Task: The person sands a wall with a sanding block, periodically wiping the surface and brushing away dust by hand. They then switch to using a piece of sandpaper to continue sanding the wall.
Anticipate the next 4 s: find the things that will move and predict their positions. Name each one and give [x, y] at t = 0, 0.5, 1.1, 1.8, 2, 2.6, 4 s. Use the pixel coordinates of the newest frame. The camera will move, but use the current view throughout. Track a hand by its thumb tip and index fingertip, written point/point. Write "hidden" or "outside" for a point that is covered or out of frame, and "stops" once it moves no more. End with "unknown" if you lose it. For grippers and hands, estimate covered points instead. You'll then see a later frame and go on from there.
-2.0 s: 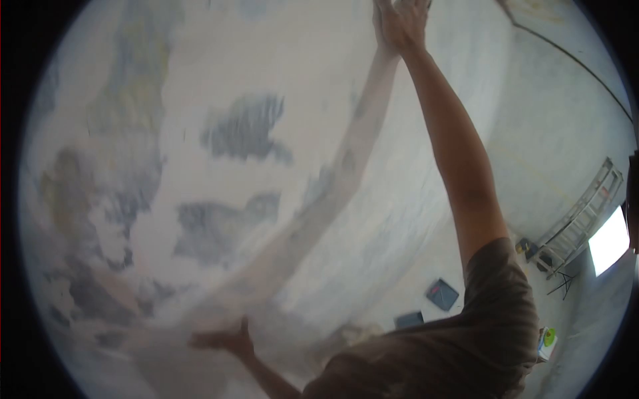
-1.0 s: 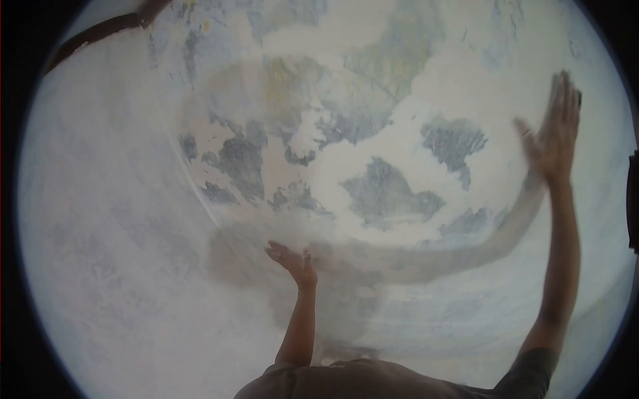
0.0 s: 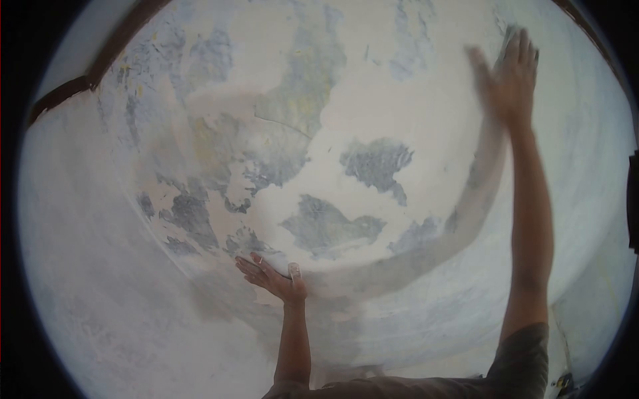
dark sanding block: [520, 52] [501, 119] [517, 60] [473, 134] [520, 57] hidden [553, 72]
left hand: [295, 263]/[249, 254] [263, 125]/[221, 67] [301, 38]/outside [350, 46]/outside [282, 59]/outside [292, 298]/[267, 259] [299, 290]/[267, 259]
right hand: [467, 61]/[517, 35] [433, 142]/[493, 95] [446, 77]/[499, 33] [414, 159]/[468, 101] [453, 60]/[510, 40] unknown

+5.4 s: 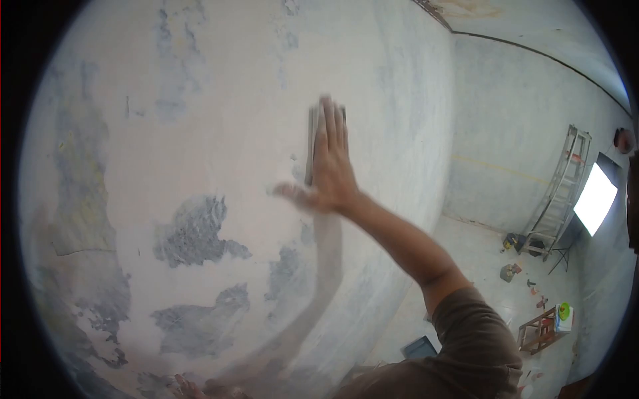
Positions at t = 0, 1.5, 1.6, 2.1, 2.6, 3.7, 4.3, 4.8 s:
dark sanding block: [330, 131] [314, 105] [301, 124] [320, 88] [346, 88] [327, 128] [332, 61] [305, 121]
left hand: [240, 398]/[192, 393] outside/[204, 398] outside/[200, 388] [221, 392]/[200, 377] [228, 393]/[194, 382] [225, 392]/[195, 380] [226, 392]/[197, 381] [234, 395]/[206, 387]
right hand: [276, 189]/[319, 106] [251, 142]/[316, 73] [240, 180]/[296, 89] [258, 141]/[307, 63] [290, 129]/[342, 78] [270, 181]/[313, 105] [272, 79]/[333, 34] [245, 181]/[293, 93]

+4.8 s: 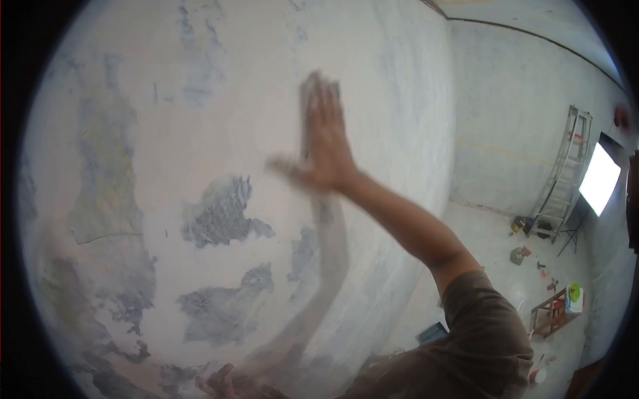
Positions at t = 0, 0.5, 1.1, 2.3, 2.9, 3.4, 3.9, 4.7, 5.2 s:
dark sanding block: [323, 104] [320, 84] [356, 60] [327, 43] [310, 87] [322, 38] [316, 44] [328, 86] [326, 140]
left hand: [261, 381]/[232, 376] [256, 382]/[248, 377] [252, 379]/[248, 377] [247, 381]/[229, 377] [224, 371]/[210, 364] [239, 372]/[221, 371] [240, 371]/[220, 371] [245, 371]/[223, 369] [246, 376]/[225, 373]
right hand: [269, 162]/[309, 80] [263, 135]/[314, 59] [320, 51]/[360, 45] [264, 79]/[320, 23] [258, 159]/[294, 67] [254, 92]/[305, 21] [251, 76]/[313, 23] [266, 126]/[318, 63] [277, 182]/[319, 105]

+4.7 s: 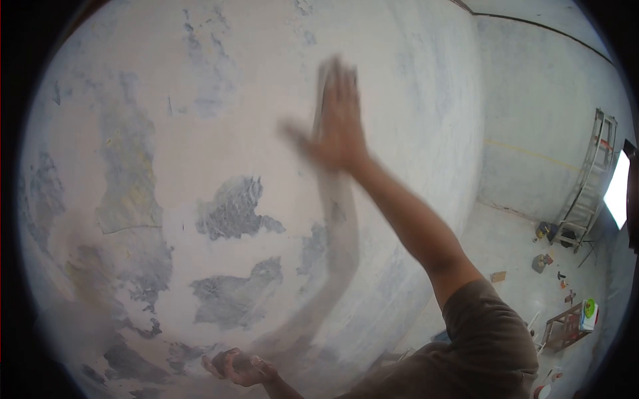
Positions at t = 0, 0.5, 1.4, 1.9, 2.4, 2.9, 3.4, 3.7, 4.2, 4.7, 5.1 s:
dark sanding block: [340, 88] [339, 142] [352, 115] [355, 84] [390, 211] [386, 226] [386, 213] [390, 58] [365, 46] [323, 98] [327, 89]
left hand: [250, 356]/[230, 352] [251, 360]/[232, 356] [249, 359]/[228, 355] [230, 363]/[184, 359] [289, 154]/[299, 86] [337, 65]/[346, 22] [287, 131]/[300, 66] [228, 260]/[206, 190] [244, 331]/[225, 305] [250, 387]/[205, 366] [244, 388]/[199, 367]
right hand: [280, 128]/[331, 65] [292, 181]/[331, 107] [303, 171]/[336, 96] [302, 132]/[339, 62] [353, 236]/[384, 195] [353, 246]/[384, 213] [349, 239]/[379, 198] [340, 80]/[372, 44] [312, 55]/[360, 22] [271, 159]/[304, 69] [276, 153]/[313, 66]

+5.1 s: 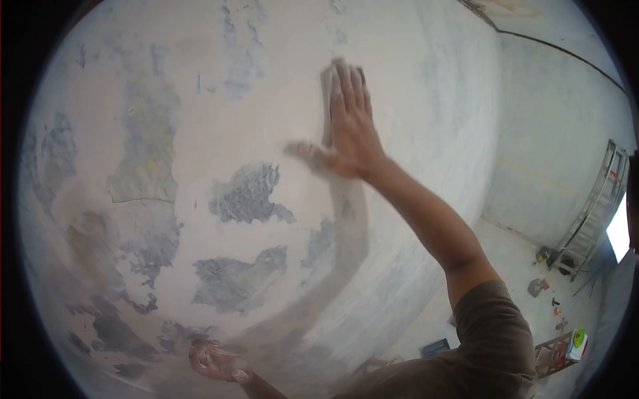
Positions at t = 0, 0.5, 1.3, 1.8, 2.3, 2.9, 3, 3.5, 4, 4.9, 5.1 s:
dark sanding block: [348, 90] [358, 34] [345, 66] [344, 125] [355, 58] [352, 84] [344, 69] [371, 42] [386, 60] [376, 122] [397, 55]
left hand: [231, 373]/[188, 347] [237, 367]/[190, 346] [247, 363]/[204, 352] [242, 362]/[205, 352] [243, 363]/[208, 351] [248, 361]/[211, 347] [243, 358]/[207, 345] [240, 358]/[209, 346] [239, 357]/[207, 346] [237, 354]/[204, 342] [228, 351]/[199, 339]
right hand: [293, 146]/[337, 66] [297, 69]/[357, 21] [294, 96]/[356, 44] [301, 166]/[342, 95] [310, 88]/[357, 38] [309, 110]/[351, 59] [297, 101]/[342, 40] [325, 65]/[374, 25] [343, 75]/[388, 44] [331, 157]/[372, 103] [350, 73]/[395, 44]

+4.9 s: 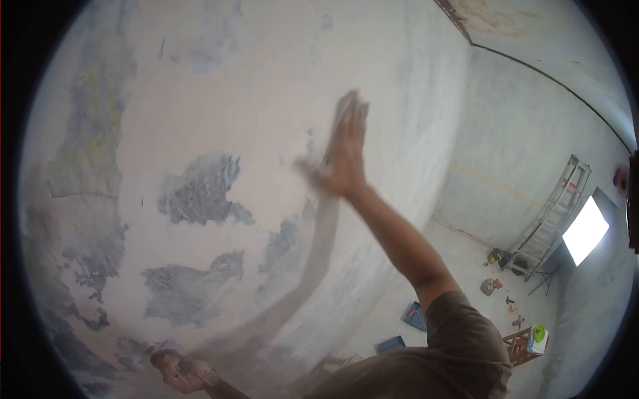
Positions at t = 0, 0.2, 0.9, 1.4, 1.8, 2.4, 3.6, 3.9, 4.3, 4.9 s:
dark sanding block: [349, 118] [381, 51] [330, 55] [346, 1] [351, 5] [307, 113] [357, 46] [315, 44] [303, 26] [287, 92]
right hand: [296, 152]/[347, 98] [328, 63]/[378, 40] [257, 131]/[314, 38] [279, 7]/outside [293, 7]/outside [240, 175]/[298, 90] [281, 72]/[350, 33] [237, 116]/[297, 25] [236, 129]/[279, 24] [217, 162]/[276, 48]

